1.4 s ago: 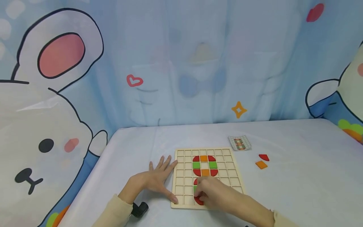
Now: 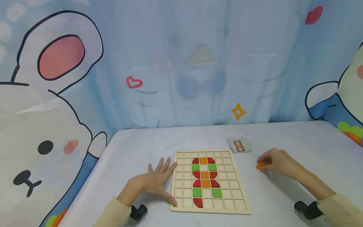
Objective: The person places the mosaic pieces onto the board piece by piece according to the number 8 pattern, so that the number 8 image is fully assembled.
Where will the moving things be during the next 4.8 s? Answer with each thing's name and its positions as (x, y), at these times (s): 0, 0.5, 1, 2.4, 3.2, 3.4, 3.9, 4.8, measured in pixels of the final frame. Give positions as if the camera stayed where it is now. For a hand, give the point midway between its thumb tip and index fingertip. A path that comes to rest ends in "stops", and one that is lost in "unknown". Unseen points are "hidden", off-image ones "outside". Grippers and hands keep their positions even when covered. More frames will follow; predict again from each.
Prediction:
orange square mosaic piece: (260, 166) (261, 167) (246, 168) (208, 204) stops
right hand: (268, 165) (268, 165) (251, 167) (213, 200) (214, 199) (214, 199) (234, 190) (270, 157)

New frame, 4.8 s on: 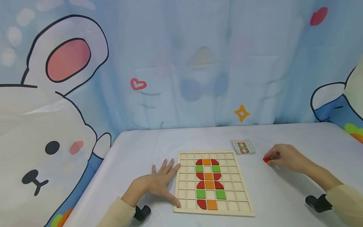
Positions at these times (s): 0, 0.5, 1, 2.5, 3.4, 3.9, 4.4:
red quarter-circle mosaic piece: (267, 160) (273, 162) (269, 167) (233, 199) (220, 205) (222, 205) hidden
right hand: (275, 159) (278, 162) (275, 167) (238, 200) (230, 200) (230, 202) unknown

